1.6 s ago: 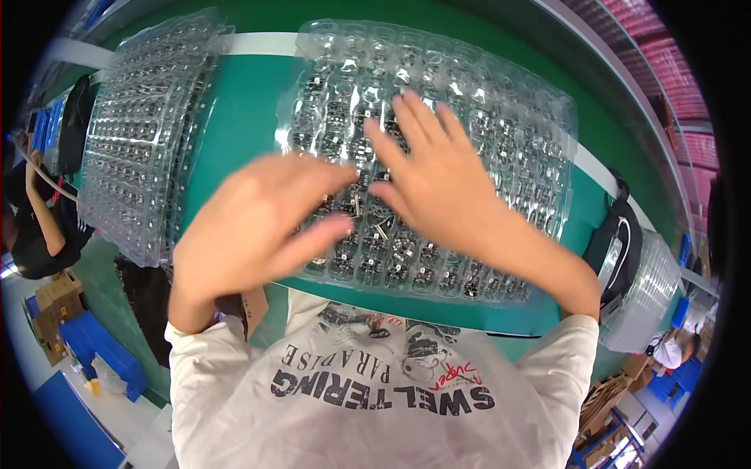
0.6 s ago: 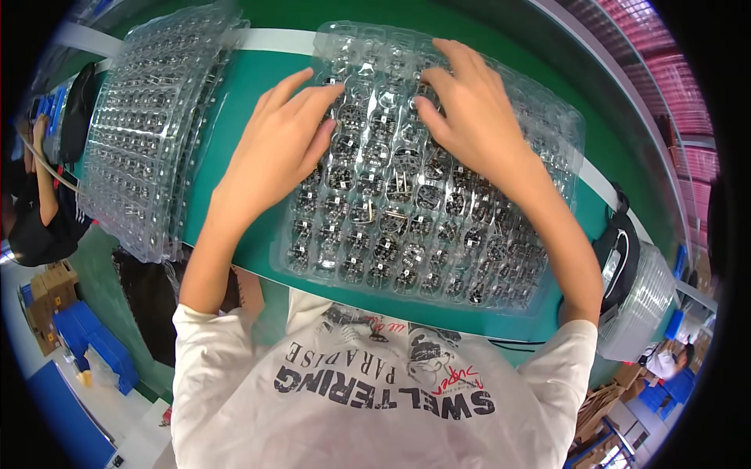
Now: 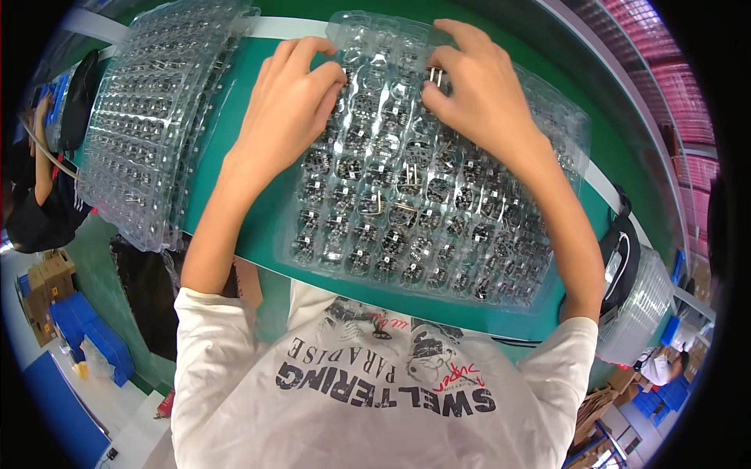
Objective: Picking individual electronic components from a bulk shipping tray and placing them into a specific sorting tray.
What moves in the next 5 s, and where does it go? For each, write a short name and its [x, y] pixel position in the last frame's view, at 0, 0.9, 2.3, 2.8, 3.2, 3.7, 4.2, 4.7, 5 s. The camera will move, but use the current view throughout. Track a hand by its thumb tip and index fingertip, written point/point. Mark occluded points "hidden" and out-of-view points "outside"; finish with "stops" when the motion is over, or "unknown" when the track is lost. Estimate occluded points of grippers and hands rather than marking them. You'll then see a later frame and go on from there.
left hand: [331, 91]/[334, 79] [367, 115]/[376, 103] [489, 176]/[490, 163] [502, 123]/[496, 116] [522, 153]/[516, 141] [418, 188]/[442, 149] [432, 179]/[446, 143] [427, 189]/[443, 178] [428, 200]/[458, 170]
right hand: [436, 81]/[443, 61] [438, 140]/[442, 125] [572, 207]/[573, 197] [565, 201]/[564, 196] [547, 189]/[548, 184] [542, 175]/[545, 171] [512, 156]/[521, 161] [514, 178]/[516, 166] [533, 205]/[536, 190]

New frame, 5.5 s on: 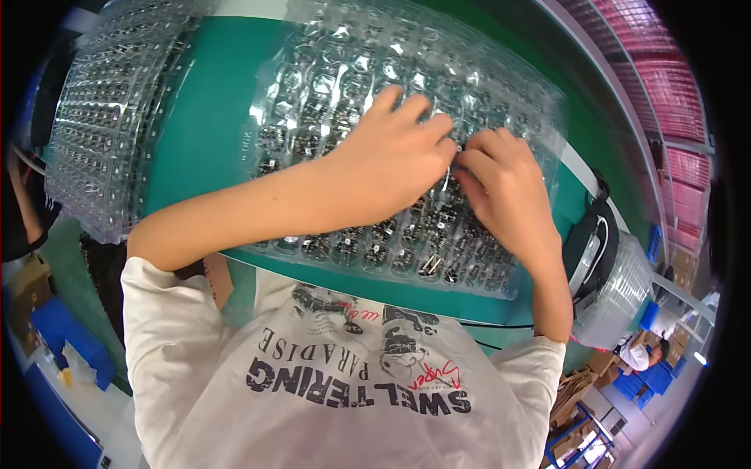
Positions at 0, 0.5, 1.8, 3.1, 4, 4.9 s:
handful of metal-pronged components: hidden hidden hidden hidden [358, 160] [354, 188]
left hand: [421, 174]/[429, 154] [417, 165]/[428, 154] [310, 130]/[308, 113] [333, 125]/[344, 108] [344, 182]/[342, 154] [369, 210]/[380, 153]
right hand: [468, 175]/[469, 163] [521, 133]/[519, 127] [555, 113]/[557, 92] [556, 116]/[558, 95] stops

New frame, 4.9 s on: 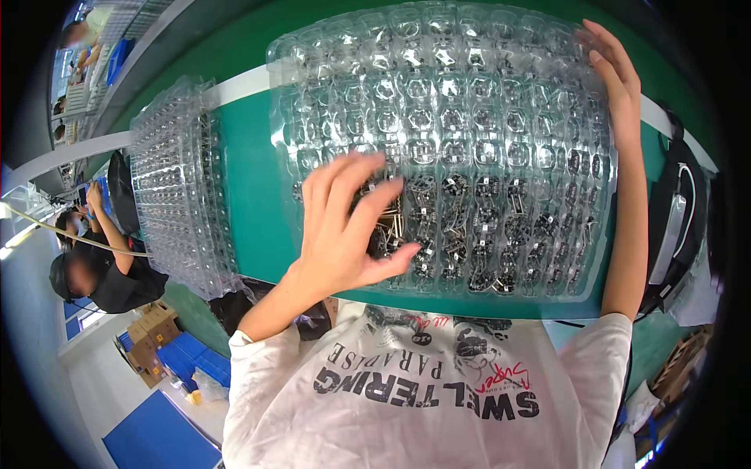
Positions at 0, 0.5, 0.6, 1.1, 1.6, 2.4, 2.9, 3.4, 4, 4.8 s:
handful of metal-pronged components: [381, 223] [378, 233] [386, 228] [370, 232] [359, 231] [337, 227] [301, 195] [337, 216] [377, 240] hidden
left hand: [408, 235]/[394, 183] [392, 244]/[398, 218] [394, 247]/[404, 227] [377, 254]/[382, 209] [391, 250]/[389, 223] [338, 209]/[354, 203] [253, 163]/[286, 146] [390, 278]/[381, 231] [398, 261]/[388, 247] [402, 232]/[394, 180]
right hand: [596, 54]/[585, 24] [594, 54]/[582, 24] [602, 56]/[592, 26] [573, 60]/[570, 28] [589, 55]/[583, 27] [593, 53]/[583, 24] [595, 53]/[585, 24] [593, 51]/[583, 22] [595, 53]/[585, 23] [602, 58]/[595, 33]

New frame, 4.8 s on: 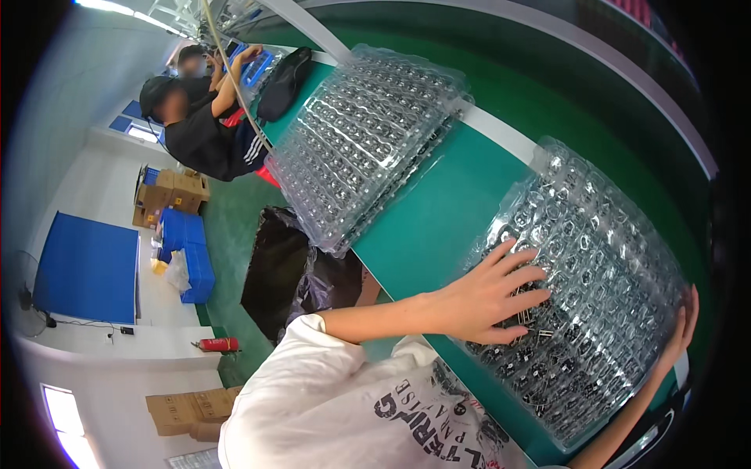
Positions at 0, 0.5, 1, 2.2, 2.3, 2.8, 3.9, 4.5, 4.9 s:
left hand: [516, 330]/[544, 295] [540, 291]/[536, 282] [535, 289]/[543, 274] [502, 358]/[543, 313] [499, 351]/[541, 307] [494, 332]/[533, 310] [494, 326]/[515, 309] [528, 315]/[529, 302] [508, 302]/[519, 288]

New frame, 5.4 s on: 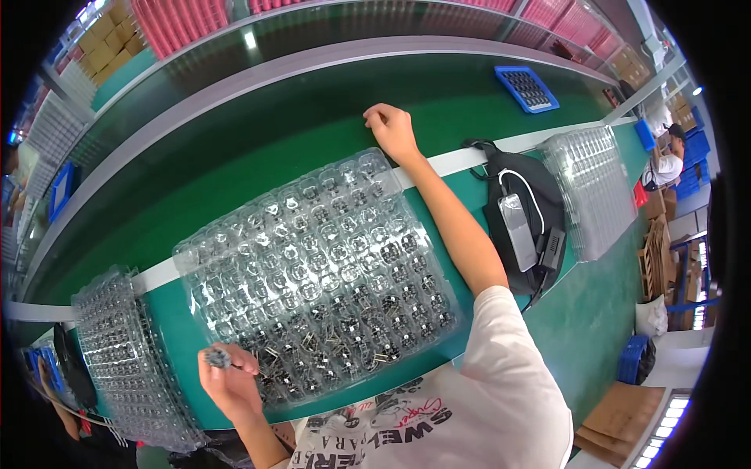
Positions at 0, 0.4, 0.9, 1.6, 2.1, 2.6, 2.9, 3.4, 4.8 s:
small round grey pronged component: [219, 359] hidden hidden [241, 354] hidden hidden hidden hidden hidden
left hand: [225, 367]/[226, 358] [187, 371]/[205, 377] [190, 392]/[211, 405] [217, 333]/[234, 342] [207, 417]/[223, 407] [267, 363]/[247, 338] [279, 385]/[264, 354] [285, 387]/[270, 363] [407, 244]/[408, 242]

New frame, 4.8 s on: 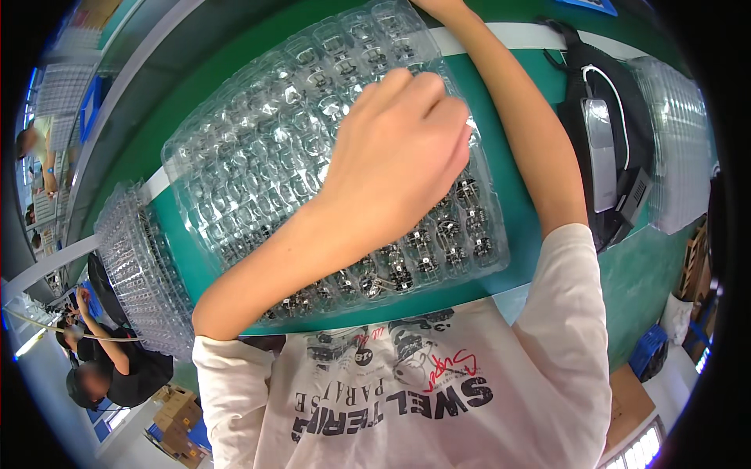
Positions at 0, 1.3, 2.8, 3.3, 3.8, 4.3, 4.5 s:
blue tray of round grey parts: [589, 5] [589, 5] outside outside [273, 84] [281, 117] [281, 117]
left hand: [449, 133]/[449, 130] [367, 253]/[364, 230] [189, 119]/[200, 111] [198, 111]/[203, 111] [181, 114]/[184, 108] [284, 292]/[271, 276] [314, 260]/[297, 252]
right hand: outside outside outside outside [364, 115]/[344, 121] [366, 220]/[335, 218] [371, 228]/[349, 226]

